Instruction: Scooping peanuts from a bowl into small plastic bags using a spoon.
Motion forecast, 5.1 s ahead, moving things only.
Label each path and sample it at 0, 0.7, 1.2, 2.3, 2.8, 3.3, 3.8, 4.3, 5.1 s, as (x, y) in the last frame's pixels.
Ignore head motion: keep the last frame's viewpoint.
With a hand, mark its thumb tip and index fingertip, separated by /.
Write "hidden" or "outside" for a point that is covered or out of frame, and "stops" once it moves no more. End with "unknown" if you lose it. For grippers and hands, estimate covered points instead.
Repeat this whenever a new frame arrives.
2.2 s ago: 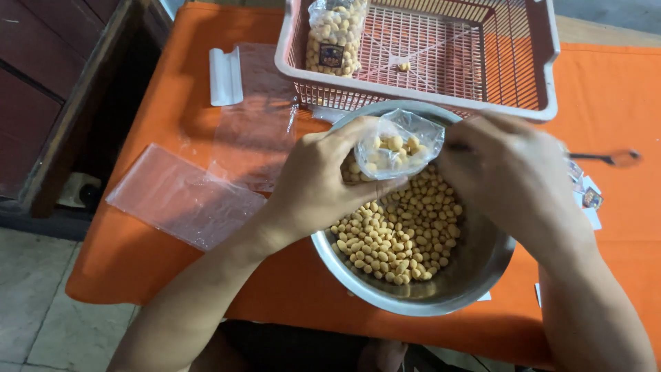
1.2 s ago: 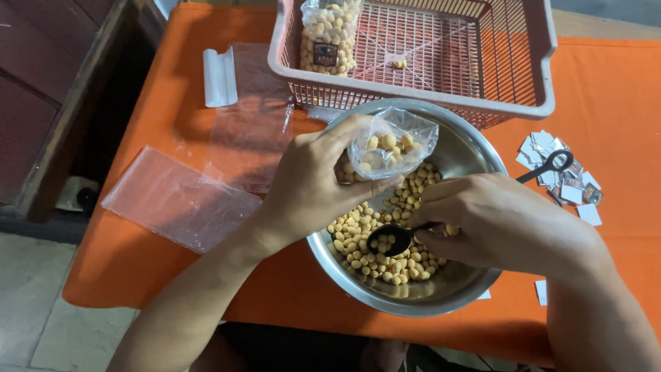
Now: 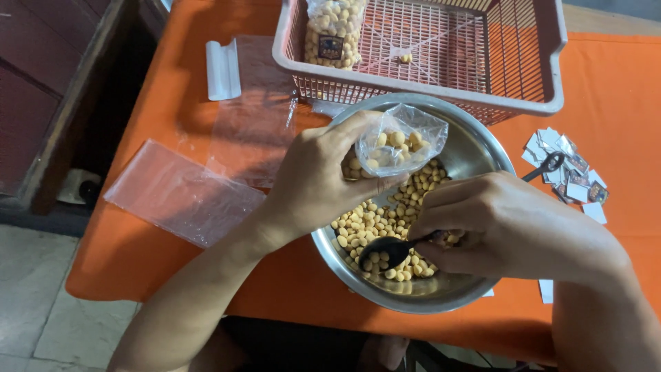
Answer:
open clear plastic bag of peanuts: (393, 148) (393, 152) (390, 160) (393, 165) (395, 153) (396, 155) (391, 156) (393, 153) (396, 157)
black long-handled spoon: (421, 238) (464, 126) (455, 127) (471, 230) (438, 228) (424, 227) (462, 176) (471, 116) (478, 221)
left hand: (405, 181)/(391, 128) (404, 185)/(392, 127) (407, 197)/(397, 123) (412, 204)/(400, 145) (407, 190)/(392, 125) (407, 195)/(390, 125) (411, 202)/(389, 142) (410, 196)/(392, 136) (410, 199)/(392, 132)
right hand: (411, 248)/(414, 243) (461, 133)/(459, 121) (424, 157)/(451, 167) (407, 188)/(411, 174) (422, 234)/(412, 225) (417, 247)/(413, 234) (477, 185)/(463, 164) (455, 122)/(473, 128) (451, 242)/(430, 178)

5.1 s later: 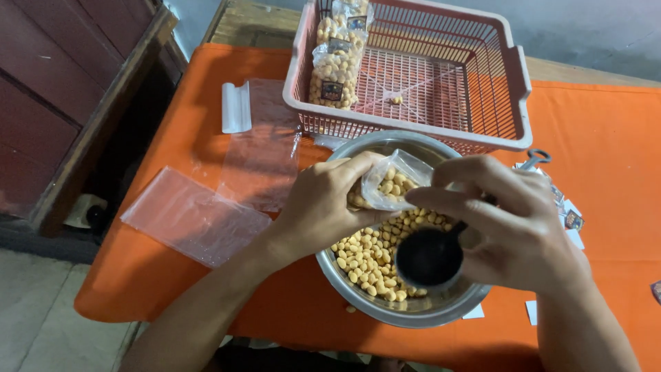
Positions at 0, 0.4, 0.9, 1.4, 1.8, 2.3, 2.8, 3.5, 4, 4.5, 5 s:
black long-handled spoon: (454, 232) (435, 204) (454, 213) (420, 219) (413, 252) (415, 249) (416, 254) (454, 169) (460, 181) (458, 193) (431, 225)
right hand: (434, 250)/(416, 198) (438, 222)/(423, 216) (468, 236)/(475, 255) (419, 231)/(409, 223) (409, 263)/(406, 263) (410, 255)/(413, 258) (407, 268)/(415, 263) (452, 176)/(450, 165) (479, 176)/(474, 186) (431, 199)/(438, 211) (406, 242)/(427, 232)

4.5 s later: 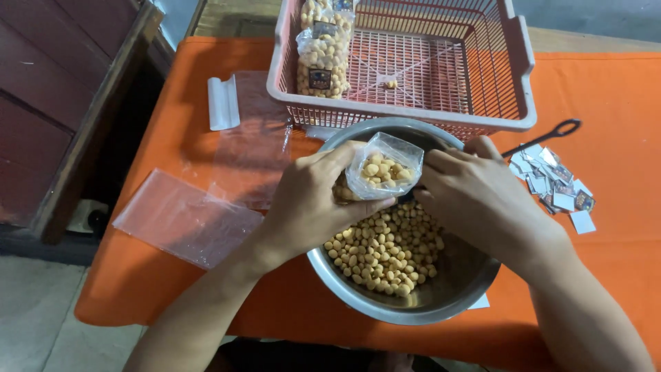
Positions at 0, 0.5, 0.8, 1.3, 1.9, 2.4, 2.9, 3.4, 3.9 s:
open clear plastic bag of peanuts: (379, 170) (379, 170) (380, 173) (381, 179) (381, 175) (381, 174) (381, 174) (366, 180) (382, 177)
black long-handled spoon: (454, 177) (427, 213) (440, 231) (435, 148) (457, 161) (428, 218) (420, 223) (437, 174) (440, 140)
left hand: (393, 205)/(374, 152) (393, 205)/(374, 152) (391, 213)/(374, 152) (385, 218)/(368, 173) (391, 213)/(374, 154) (394, 211)/(373, 153) (394, 215)/(375, 152) stops
right hand: (426, 185)/(434, 197) (400, 232)/(423, 220) (406, 251)/(435, 240) (427, 154)/(429, 143) (447, 171)/(451, 200) (415, 234)/(417, 232) (413, 240)/(412, 224) (434, 182)/(433, 168) (430, 147)/(440, 142)

